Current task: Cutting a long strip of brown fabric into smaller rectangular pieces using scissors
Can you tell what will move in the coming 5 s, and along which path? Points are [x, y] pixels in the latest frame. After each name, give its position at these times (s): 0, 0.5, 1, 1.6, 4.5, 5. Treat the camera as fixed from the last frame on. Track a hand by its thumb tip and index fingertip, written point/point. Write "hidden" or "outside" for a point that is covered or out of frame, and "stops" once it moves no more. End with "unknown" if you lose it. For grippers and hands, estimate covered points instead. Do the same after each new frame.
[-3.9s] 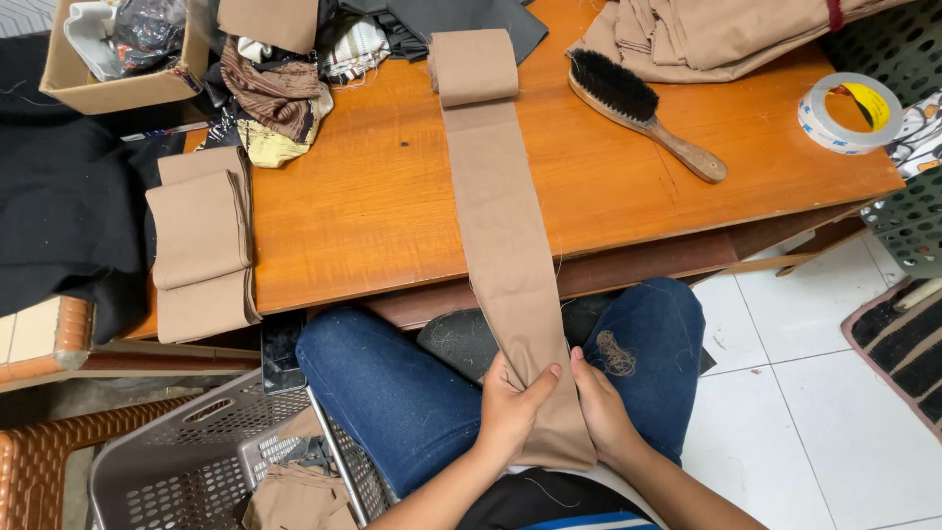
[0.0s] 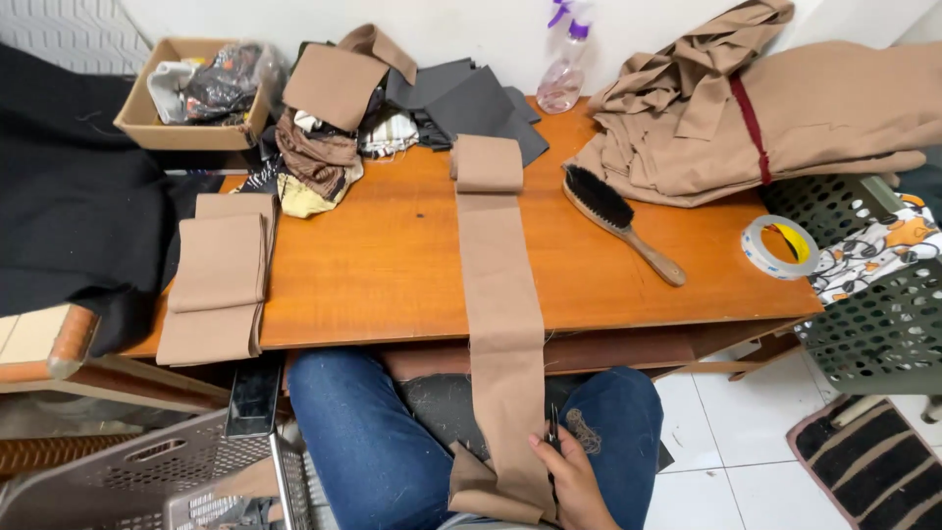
small black thread snips: [553, 434] hidden hidden [557, 461] [550, 447] [550, 444]

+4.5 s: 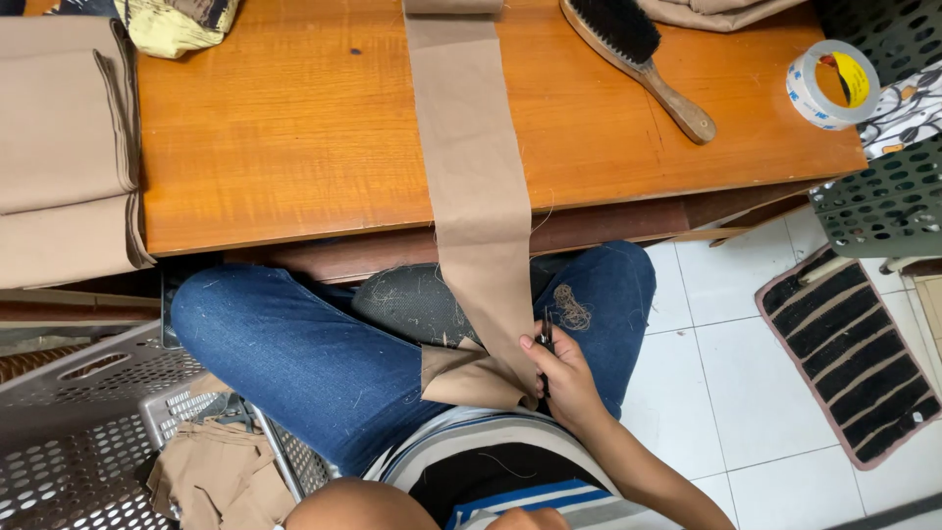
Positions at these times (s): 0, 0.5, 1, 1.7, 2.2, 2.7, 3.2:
long brown fabric strip with rolled end: [480, 206] [477, 194] [479, 187] [484, 189] [484, 191] [483, 188] [486, 183]

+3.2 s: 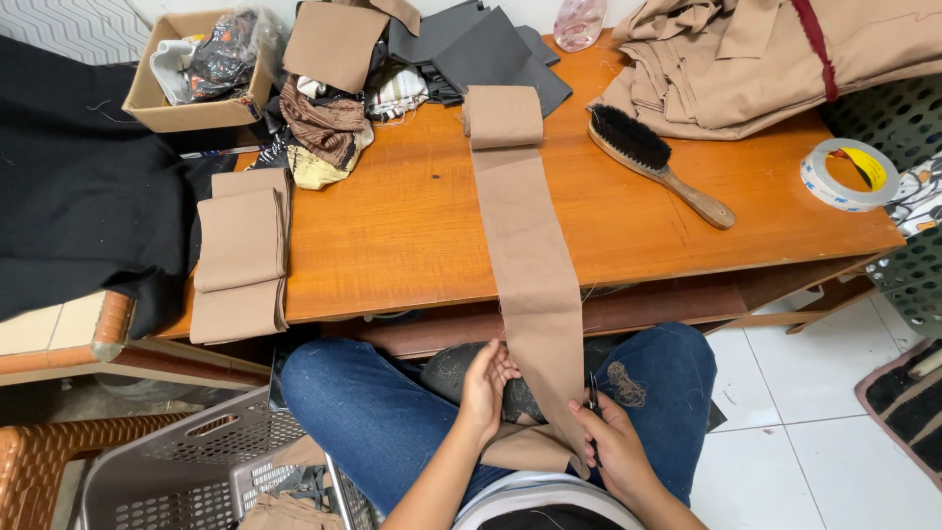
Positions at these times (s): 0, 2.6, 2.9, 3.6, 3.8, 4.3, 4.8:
small black thread snips: [593, 400] [595, 400] [598, 401] [593, 408] [600, 408] [607, 420] [592, 415]
left hand: [495, 343]/[505, 354] [815, 518]/[823, 501] [532, 434]/[515, 455] [508, 370]/[501, 336] [553, 361]/[554, 340] [578, 374]/[568, 345] [580, 370]/[573, 355]
right hand: [571, 404]/[572, 405] [574, 399]/[574, 397] [575, 402]/[579, 404] [569, 411]/[571, 411] [578, 411]/[584, 413] [616, 394]/[590, 408] [598, 385]/[574, 414]

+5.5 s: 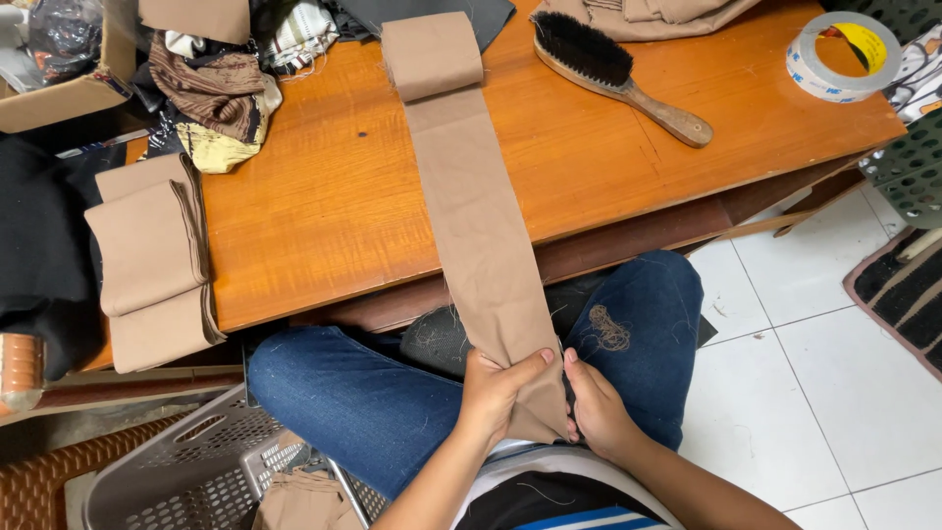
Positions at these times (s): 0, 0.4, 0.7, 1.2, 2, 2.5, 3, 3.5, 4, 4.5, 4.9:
long brown fabric strip with rolled end: [483, 233] [481, 235] [480, 236] [481, 237] [481, 238] [481, 238] [480, 239] [480, 239] [482, 233] [489, 222] [500, 216]
small black thread snips: [568, 386] [566, 385] [568, 388] [568, 384] [568, 378] [566, 372] [567, 369] [569, 366] [570, 364] [574, 346] [582, 340]
left hand: [550, 353]/[541, 335] [551, 353]/[541, 334] [551, 355]/[542, 333] [551, 358]/[543, 334] [549, 357]/[539, 334] [548, 360]/[538, 334] [550, 361]/[540, 334] [551, 361]/[541, 335] [497, 342]/[504, 351] [494, 367]/[501, 363] [476, 347]/[484, 349]
right hand: [568, 351]/[551, 393] [566, 350]/[548, 388] [566, 352]/[547, 388] [567, 347]/[551, 389] [566, 343]/[527, 343] [563, 337]/[530, 340] [562, 333]/[526, 337] [560, 332]/[525, 336] [557, 364]/[547, 366] [552, 349]/[559, 343] [565, 342]/[573, 339]

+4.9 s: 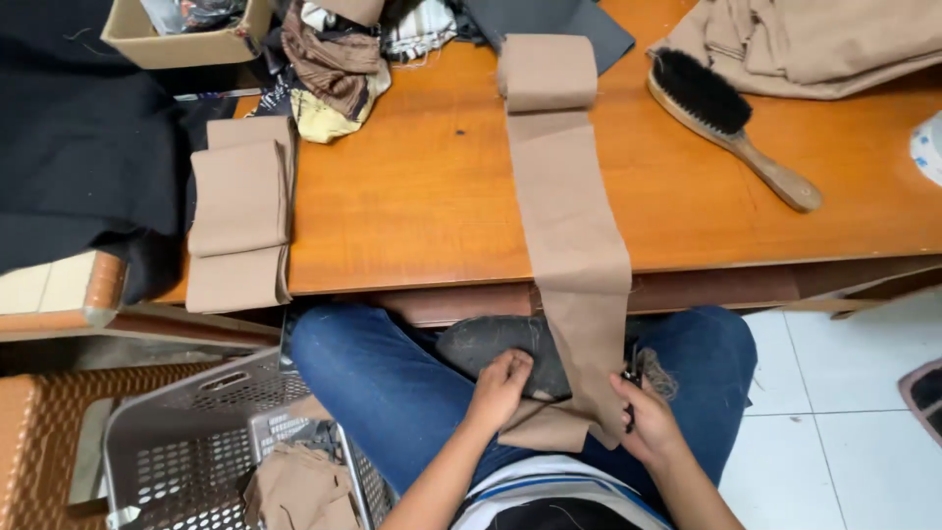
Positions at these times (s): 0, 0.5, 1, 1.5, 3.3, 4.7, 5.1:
long brown fabric strip with rolled end: [573, 238] [571, 249] [575, 247] [561, 258] [585, 271] [597, 267] [602, 272]
small black thread snips: [633, 380] [635, 385] [631, 389] [620, 412] hidden hidden hidden
left hand: [526, 363]/[532, 367] [549, 396]/[519, 405] [520, 380]/[527, 372] [518, 320]/[543, 305] [595, 389]/[605, 375] [615, 373]/[625, 366] [615, 369]/[626, 364]
right hand: [615, 378]/[624, 377] [614, 381]/[625, 383] [607, 386]/[603, 372] [596, 416]/[584, 386] unknown

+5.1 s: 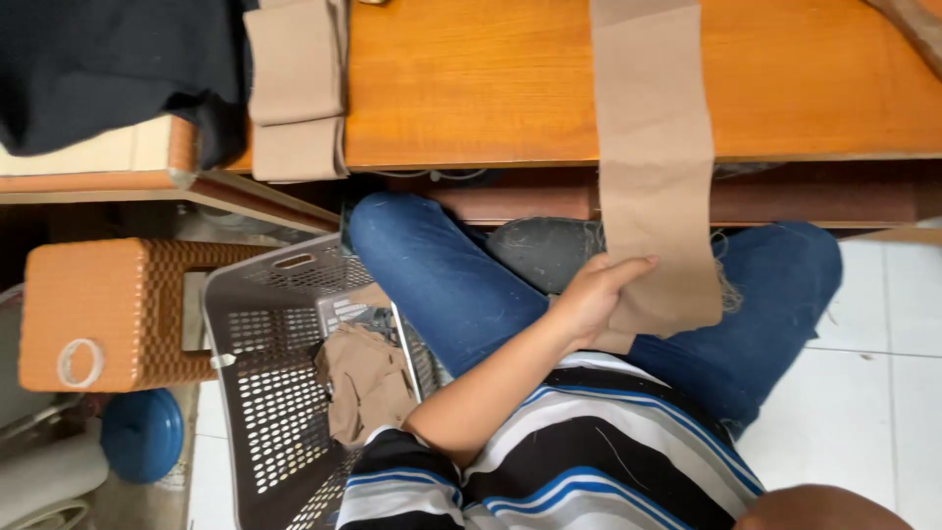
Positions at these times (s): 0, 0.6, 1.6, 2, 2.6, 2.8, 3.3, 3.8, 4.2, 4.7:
long brown fabric strip with rolled end: [655, 155] [637, 134] [631, 136] [628, 137] [625, 144] [625, 142] [628, 139] stops
small black thread snips: hidden [808, 463] [724, 289] [779, 285] [667, 314] stops
left hand: [654, 261]/[668, 258] [642, 271]/[652, 256] [655, 270]/[654, 251] [657, 278]/[657, 255] [655, 271]/[647, 253] [656, 272]/[648, 253] [664, 272]/[657, 256] stops

